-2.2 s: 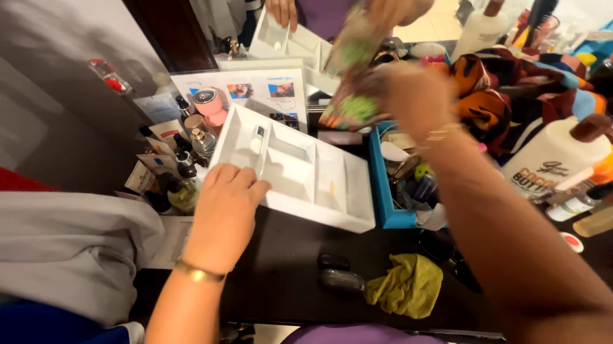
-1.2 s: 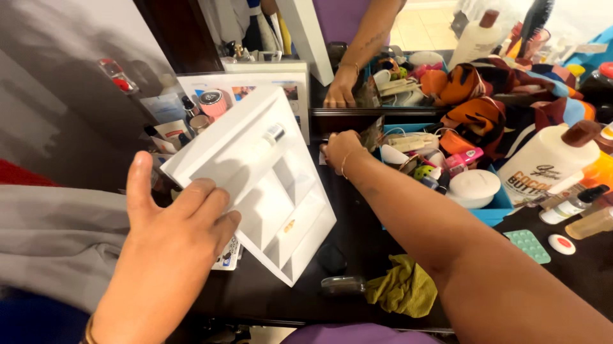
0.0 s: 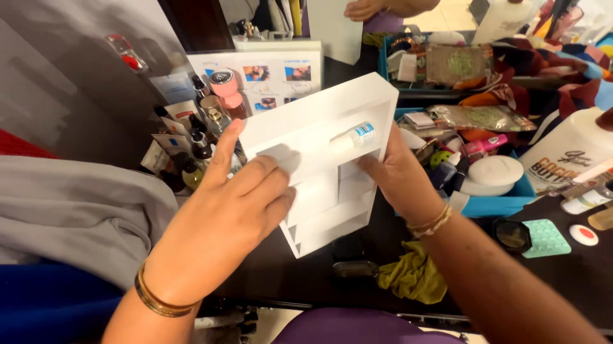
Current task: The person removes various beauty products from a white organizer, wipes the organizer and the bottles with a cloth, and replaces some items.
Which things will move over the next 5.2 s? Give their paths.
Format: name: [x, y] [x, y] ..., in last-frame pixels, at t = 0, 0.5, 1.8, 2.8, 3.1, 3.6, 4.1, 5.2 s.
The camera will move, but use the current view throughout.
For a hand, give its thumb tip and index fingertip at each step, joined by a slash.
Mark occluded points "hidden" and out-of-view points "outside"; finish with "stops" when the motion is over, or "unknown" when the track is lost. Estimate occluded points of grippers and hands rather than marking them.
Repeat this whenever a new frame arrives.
white compartment organizer tray: [321, 164] [326, 170] [301, 140] [309, 149] [310, 156] [301, 128] [389, 142] [357, 164]
olive green cloth: [412, 274] [412, 274] [430, 255] [409, 284] [399, 298] outside [425, 301] [543, 316]
small gold trinket: [299, 187] [299, 187] [299, 187] [299, 187] [299, 187] [299, 187] [420, 257] hidden
tiny gray metal trinket: hidden hidden [371, 230] hidden hidden [576, 337] hidden hidden
left hand: [266, 206]/[283, 188] [304, 157]/[293, 117] [208, 119]/[200, 94] [214, 168]/[204, 129] [219, 168]/[203, 130] [199, 156]/[190, 131] [291, 139]/[273, 95] [259, 149]/[246, 119]
right hand: [356, 157]/[363, 121] [352, 166]/[340, 136] [434, 267]/[443, 254] [390, 266]/[387, 258] [379, 268]/[380, 268] outside/[601, 340] [426, 285]/[419, 264] [544, 294]/[541, 285]

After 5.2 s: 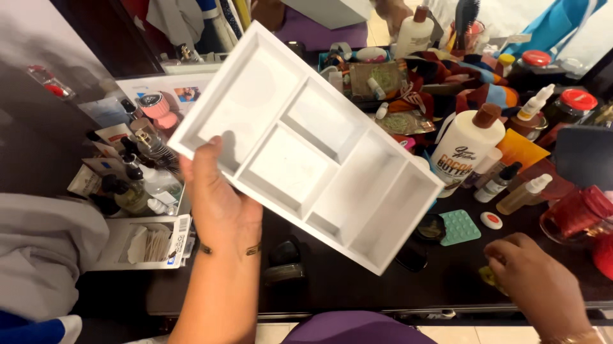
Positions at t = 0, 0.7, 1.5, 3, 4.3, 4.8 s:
white compartment organizer tray: [306, 153] [313, 173] [331, 176] [327, 186] [362, 150] [346, 152]
olive green cloth: [490, 277] [351, 121] [259, 146] [433, 274] hidden [321, 144]
left hand: [215, 145]/[203, 121] [238, 155]/[234, 137] [258, 154]/[250, 143] [274, 168]/[265, 145] [326, 151]/[293, 107] [306, 139]/[288, 113]
right hand: [490, 259]/[489, 252] [360, 158]/[396, 117] [269, 160]/[264, 146] [411, 259]/[419, 222] [331, 190]/[326, 183] [345, 171]/[331, 147]

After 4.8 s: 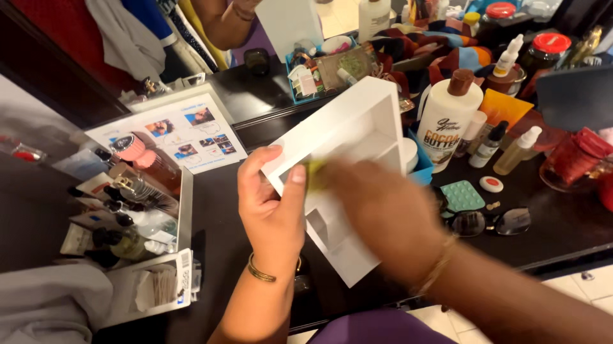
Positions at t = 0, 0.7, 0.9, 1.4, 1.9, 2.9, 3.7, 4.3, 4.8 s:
white compartment organizer tray: [343, 177] [351, 184] [344, 192] [354, 192] [350, 171] [340, 170] [341, 159] [338, 167] [341, 165]
olive green cloth: [316, 174] [370, 175] [389, 175] [330, 164] [363, 148] [319, 186] [315, 185] [320, 183] [323, 213]
left hand: [299, 172]/[276, 149] [305, 163]/[284, 144] [302, 167]/[281, 145] [297, 166]/[290, 151] [311, 179]/[297, 165] [287, 149]/[277, 134] [302, 131]/[296, 131] [299, 136]/[296, 138] [303, 140]/[298, 141]
right hand: [347, 197]/[327, 176] [323, 215]/[314, 199] [428, 150]/[398, 132] [322, 205]/[305, 184] [348, 177]/[362, 170] [345, 215]/[321, 193] [322, 206]/[314, 202] [322, 199]/[315, 176] [339, 212]/[340, 209]

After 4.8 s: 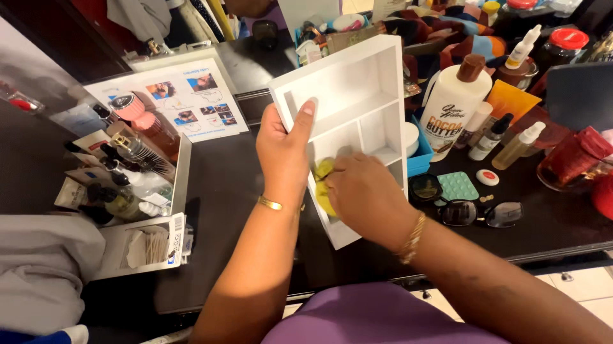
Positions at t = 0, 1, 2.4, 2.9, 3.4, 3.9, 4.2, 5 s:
white compartment organizer tray: [347, 139] [355, 147] [339, 155] [326, 148] [332, 160] [337, 154] [354, 155] [361, 146]
olive green cloth: [324, 186] [325, 196] [358, 163] [357, 140] [352, 172] [360, 160] [381, 147] [339, 168]
left hand: [309, 108]/[304, 111] [314, 110]/[312, 109] [293, 125]/[290, 115] [298, 128]/[283, 118] [296, 135]/[285, 133] [299, 126]/[290, 125] [316, 125]/[306, 123] [326, 127]/[317, 126]
right hand: [340, 187]/[342, 184] [336, 191]/[334, 188] [340, 199]/[356, 141] [343, 175]/[355, 145] [345, 170]/[352, 163] [347, 183]/[356, 162] [370, 173]/[380, 153] [326, 203]/[332, 162]

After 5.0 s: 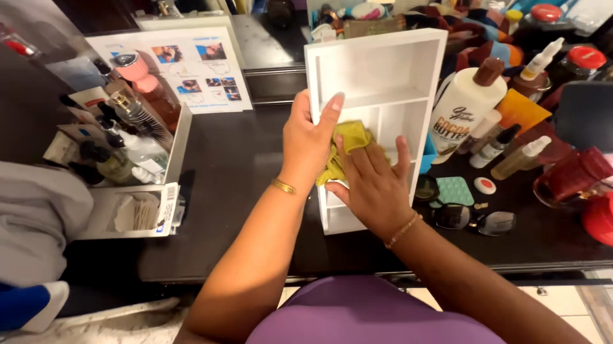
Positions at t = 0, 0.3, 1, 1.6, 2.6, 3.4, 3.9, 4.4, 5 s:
white compartment organizer tray: [372, 129] [366, 128] [367, 126] [363, 120] [362, 121] [357, 118] [359, 112] [361, 124] [359, 113]
olive green cloth: [347, 148] [373, 170] [372, 175] [342, 177] [380, 167] [384, 175] [403, 116] [390, 149] [367, 205]
left hand: [340, 104]/[330, 103] [337, 98]/[326, 98] [339, 93]/[325, 95] [335, 93]/[322, 92] [337, 93]/[323, 89] [332, 94]/[319, 89] [331, 98]/[317, 90] [335, 94]/[321, 93] [331, 88]/[317, 86]
right hand: [328, 182]/[340, 141] [378, 182]/[378, 163] [374, 193]/[368, 170] [349, 197]/[339, 178] [384, 178]/[383, 168] [401, 165]/[399, 158] [375, 154]/[388, 149] [398, 153]/[395, 159] [353, 223]/[361, 204]

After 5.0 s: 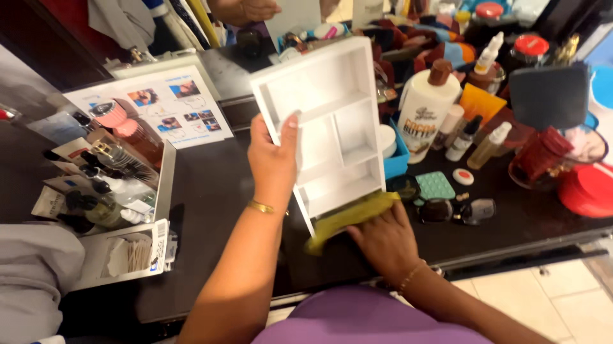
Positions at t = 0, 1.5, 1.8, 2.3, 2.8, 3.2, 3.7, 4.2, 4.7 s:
white compartment organizer tray: [324, 136] [333, 141] [333, 151] [334, 145] [336, 147] [344, 148] [345, 149] [351, 146] [344, 147]
olive green cloth: [351, 218] [352, 216] [378, 230] [378, 231] [388, 235] [384, 243] [339, 209] [331, 224] [324, 239]
left hand: [294, 118]/[283, 119] [303, 119]/[288, 113] [305, 132]/[289, 126] [309, 134]/[290, 127] [311, 137]/[289, 127] [323, 152]/[295, 137] [326, 154]/[295, 140] [330, 159]/[297, 141] [320, 150]/[292, 137]
right hand: [340, 237]/[346, 218] [323, 253]/[327, 234] [335, 239]/[334, 234] [329, 242]/[322, 233] [347, 236]/[341, 214] [333, 252]/[325, 238] [352, 218]/[345, 207] [324, 240]/[319, 224] [340, 249]/[333, 241]

